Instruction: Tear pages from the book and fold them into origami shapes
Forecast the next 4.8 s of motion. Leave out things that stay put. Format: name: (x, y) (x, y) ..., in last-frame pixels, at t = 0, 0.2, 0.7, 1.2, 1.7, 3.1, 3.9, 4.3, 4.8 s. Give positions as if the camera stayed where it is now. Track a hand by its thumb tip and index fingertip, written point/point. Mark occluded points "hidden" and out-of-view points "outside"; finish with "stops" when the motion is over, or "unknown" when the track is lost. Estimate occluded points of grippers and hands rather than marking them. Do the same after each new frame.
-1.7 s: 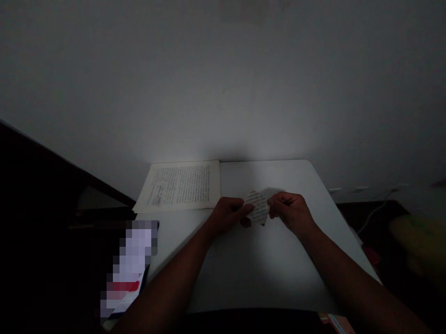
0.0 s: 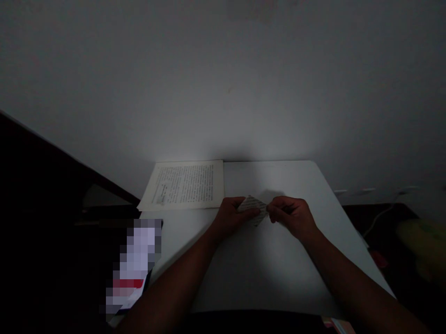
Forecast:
folded printed book page: (253, 210) (251, 208) (249, 212) (249, 214) (257, 213) (265, 227) (251, 201) (261, 210) (258, 199)
left hand: (261, 212)/(258, 210) (262, 212)/(257, 208) (260, 216)/(261, 213) (257, 216)/(258, 215) (251, 208)/(249, 209) (264, 224)/(268, 217) (263, 212)/(259, 212) (269, 225)/(270, 216) (255, 206)/(250, 208)
right hand: (268, 208)/(270, 215) (268, 211)/(267, 213) (266, 220)/(260, 216) (267, 219)/(261, 217) (273, 213)/(272, 215) (266, 213)/(269, 216) (263, 212)/(264, 214) (269, 205)/(271, 209) (266, 208)/(269, 211)

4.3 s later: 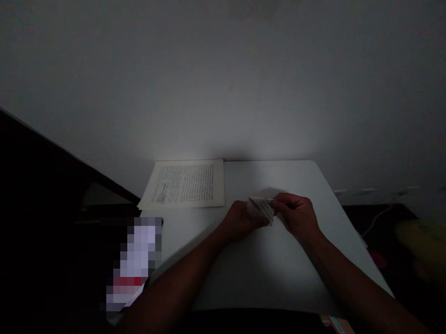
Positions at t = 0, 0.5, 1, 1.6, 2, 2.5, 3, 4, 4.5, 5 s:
folded printed book page: (261, 209) (258, 198) (254, 202) (257, 205) (260, 205) (263, 208) (262, 209) (268, 215) (267, 221) (267, 222)
left hand: (269, 223)/(270, 215) (256, 205)/(250, 206) (256, 202)/(251, 218) (260, 208)/(259, 221) (263, 212)/(261, 223) (264, 211)/(269, 226) (264, 210)/(268, 228) (269, 220)/(258, 229) (263, 215)/(255, 223) (261, 211)/(250, 224)
right hand: (269, 204)/(271, 208) (266, 207)/(269, 210) (266, 213)/(268, 216) (266, 213)/(269, 209) (270, 206)/(270, 206) (267, 213)/(262, 210) (280, 198)/(267, 207) (270, 205)/(267, 205) (264, 210)/(260, 211) (265, 209)/(262, 211)

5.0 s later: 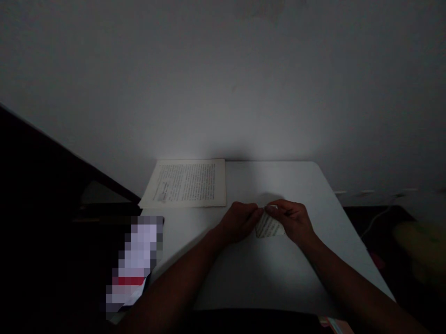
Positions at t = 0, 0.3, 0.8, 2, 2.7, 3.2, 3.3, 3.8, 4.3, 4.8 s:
left hand: (264, 211)/(252, 224) (271, 218)/(256, 231) (269, 217)/(252, 231) (262, 207)/(259, 217) (269, 217)/(257, 228) (270, 219)/(259, 229) (269, 219)/(259, 229) (271, 218)/(260, 228) (271, 221)/(260, 231) (268, 222)/(262, 229)
right hand: (268, 210)/(265, 212) (270, 207)/(268, 210) (269, 208)/(266, 210) (273, 207)/(272, 214) (274, 203)/(272, 209) (274, 204)/(272, 212) (274, 204)/(273, 212) (275, 202)/(272, 210) (274, 205)/(273, 207) (275, 211)/(270, 207)

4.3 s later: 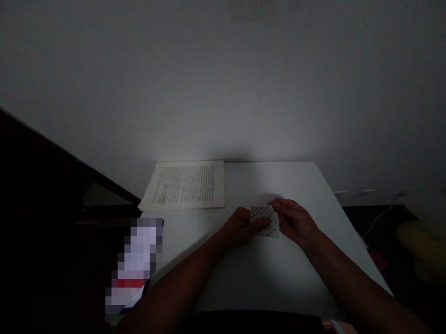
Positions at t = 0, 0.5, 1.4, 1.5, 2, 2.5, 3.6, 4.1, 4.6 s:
folded printed book page: (265, 221) (260, 224) (260, 227) (256, 222) (259, 218) (258, 211) (257, 200) (262, 201) (255, 204)
left hand: (268, 223)/(258, 232) (265, 224)/(260, 230) (264, 226)/(258, 232) (263, 222)/(260, 229) (263, 215)/(265, 228) (264, 209)/(259, 225) (262, 209)/(259, 225) (257, 215)/(256, 195) (247, 211)/(251, 205)
right hand: (272, 206)/(271, 208) (272, 212)/(267, 209) (269, 212)/(265, 218) (270, 210)/(268, 221) (270, 206)/(271, 223) (269, 207)/(267, 217) (272, 204)/(278, 217) (275, 204)/(280, 215) (268, 209)/(266, 208)

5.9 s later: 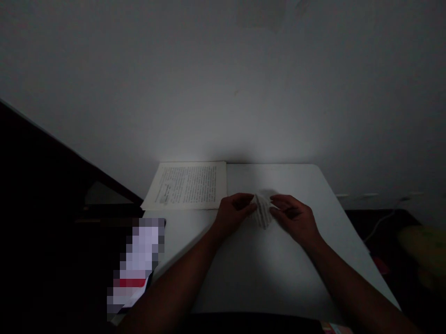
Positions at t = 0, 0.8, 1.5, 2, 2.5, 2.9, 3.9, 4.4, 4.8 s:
folded printed book page: (261, 210) (264, 223) (271, 206) (287, 207) (295, 215) (284, 223) (263, 206) stops
left hand: (259, 207)/(256, 199) (262, 206)/(260, 213) (253, 199)/(254, 202) (267, 224)/(262, 225) (284, 257)/(279, 251) (281, 229)/(273, 222) (260, 204)/(257, 211) stops
right hand: (273, 210)/(270, 202) (269, 209)/(268, 218) (290, 195)/(285, 198) (312, 187)/(308, 192) (312, 189)/(307, 195) (298, 193)/(294, 197) (271, 206)/(269, 212) (273, 206)/(275, 215) (272, 208)/(274, 217)

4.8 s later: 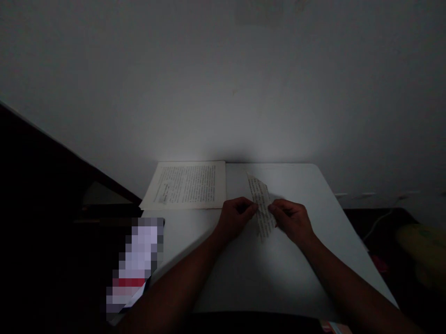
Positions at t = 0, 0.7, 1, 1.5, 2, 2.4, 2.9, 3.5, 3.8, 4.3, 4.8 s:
folded printed book page: (261, 207) (258, 205) (256, 204) (252, 204) (253, 206) (252, 208) (262, 222) (263, 226) (264, 227) (262, 233) (262, 239)
left hand: (258, 206)/(255, 213) (255, 203)/(250, 211) (252, 202)/(248, 210) (254, 203)/(251, 209) (257, 202)/(251, 216) (257, 203)/(252, 215) (267, 218)/(265, 226) (266, 212)/(265, 222) (266, 213)/(265, 222) (266, 213)/(260, 221) (257, 206)/(261, 204)
right hand: (270, 207)/(272, 217) (268, 211)/(270, 221) (267, 212)/(271, 224) (265, 213)/(269, 225) (263, 217)/(270, 231) (264, 216)/(269, 231) (266, 216)/(273, 223) (268, 213)/(272, 222) (268, 213)/(273, 222) (268, 213)/(276, 227) (265, 214)/(274, 228)

